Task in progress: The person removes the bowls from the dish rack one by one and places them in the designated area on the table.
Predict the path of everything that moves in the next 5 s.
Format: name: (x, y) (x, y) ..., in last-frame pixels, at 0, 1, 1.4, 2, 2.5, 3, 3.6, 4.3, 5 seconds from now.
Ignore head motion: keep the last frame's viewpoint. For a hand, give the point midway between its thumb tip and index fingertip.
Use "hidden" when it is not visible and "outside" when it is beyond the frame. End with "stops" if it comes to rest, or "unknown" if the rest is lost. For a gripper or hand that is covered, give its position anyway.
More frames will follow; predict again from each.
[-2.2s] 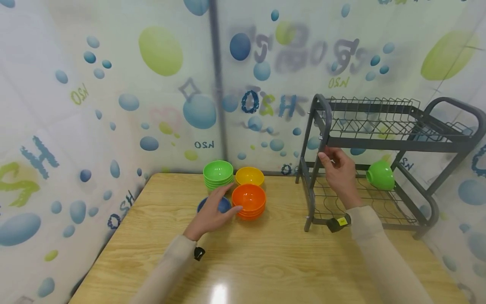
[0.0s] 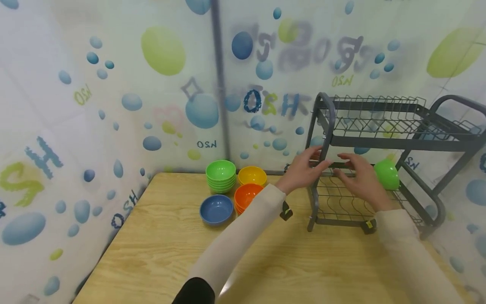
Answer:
green plastic bowl: (387, 175) (387, 175) (384, 174) (383, 175) (383, 175) (382, 175) (379, 172) (367, 171) (353, 175)
right hand: (334, 163) (375, 161) (387, 165) (396, 174) (397, 175) (396, 173) (388, 169) (376, 171) (361, 177)

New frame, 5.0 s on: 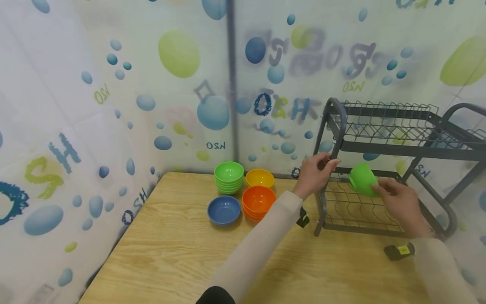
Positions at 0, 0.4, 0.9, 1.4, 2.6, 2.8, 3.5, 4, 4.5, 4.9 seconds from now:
green plastic bowl: (364, 180) (361, 185) (356, 191) (349, 193) (309, 205) (305, 205) (295, 197) (284, 184) (261, 172) (248, 165)
left hand: (335, 162) (335, 163) (320, 161) (305, 171) (295, 219) (292, 224) (284, 216) (272, 203) (254, 188) (243, 178)
right hand: (371, 183) (368, 189) (365, 199) (359, 205) (316, 220) (311, 220) (304, 213) (312, 190) (332, 166) (335, 156)

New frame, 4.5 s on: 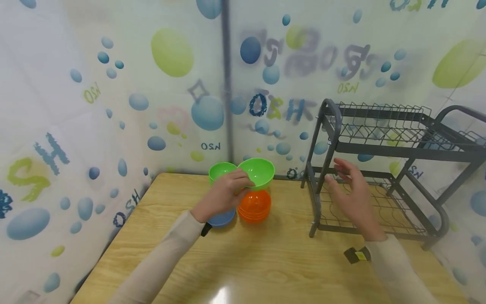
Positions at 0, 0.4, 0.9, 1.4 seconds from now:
green plastic bowl: (256, 173) (243, 166) (229, 161) (224, 165)
left hand: (249, 190) (237, 180) (225, 174) (221, 175)
right hand: (327, 167) (330, 157) (326, 159) (325, 159)

